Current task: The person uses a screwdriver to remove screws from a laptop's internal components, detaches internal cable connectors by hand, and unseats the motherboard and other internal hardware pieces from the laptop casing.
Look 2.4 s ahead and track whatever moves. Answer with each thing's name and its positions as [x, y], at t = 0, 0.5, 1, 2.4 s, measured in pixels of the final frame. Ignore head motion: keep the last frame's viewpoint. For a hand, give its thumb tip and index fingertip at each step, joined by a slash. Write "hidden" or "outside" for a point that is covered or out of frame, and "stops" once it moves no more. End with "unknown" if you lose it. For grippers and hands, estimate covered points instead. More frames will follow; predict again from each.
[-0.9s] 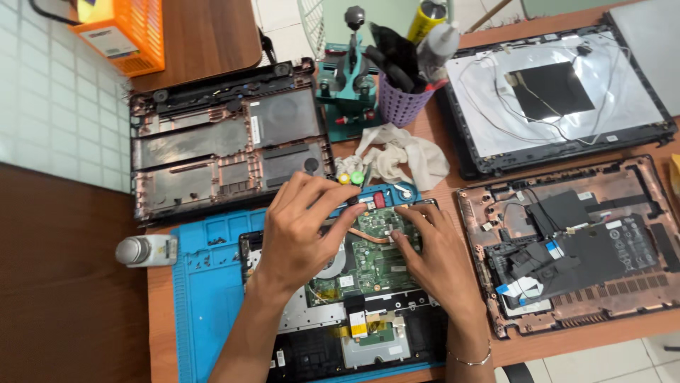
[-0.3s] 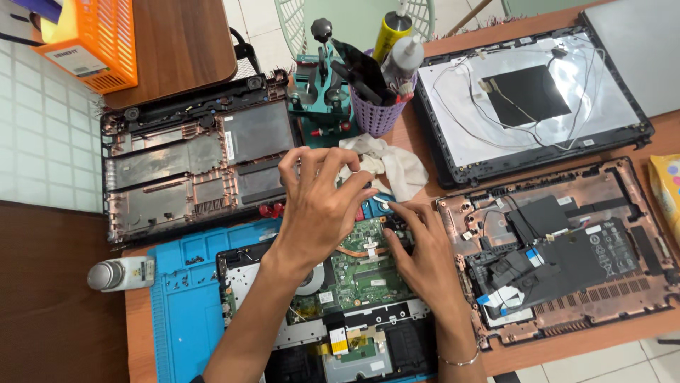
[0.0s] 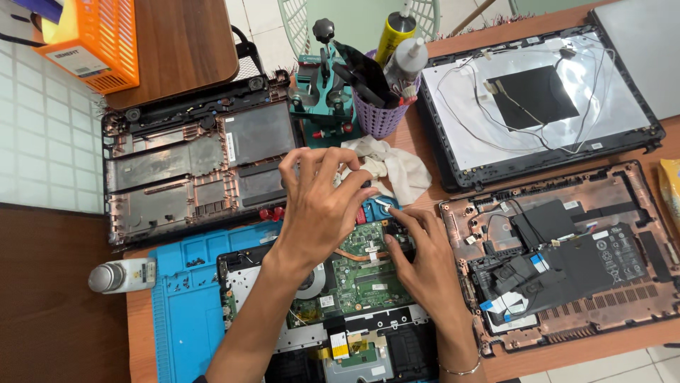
green screwdriver with black cap: hidden hidden [330, 190] [367, 178]
left hand: [375, 194]/[369, 179] [369, 189]/[361, 177] [366, 204]/[362, 171] [225, 317]/[220, 309]
right hand: [389, 238]/[392, 208] [392, 237]/[396, 208] [407, 233]/[405, 208] [410, 262]/[426, 245]

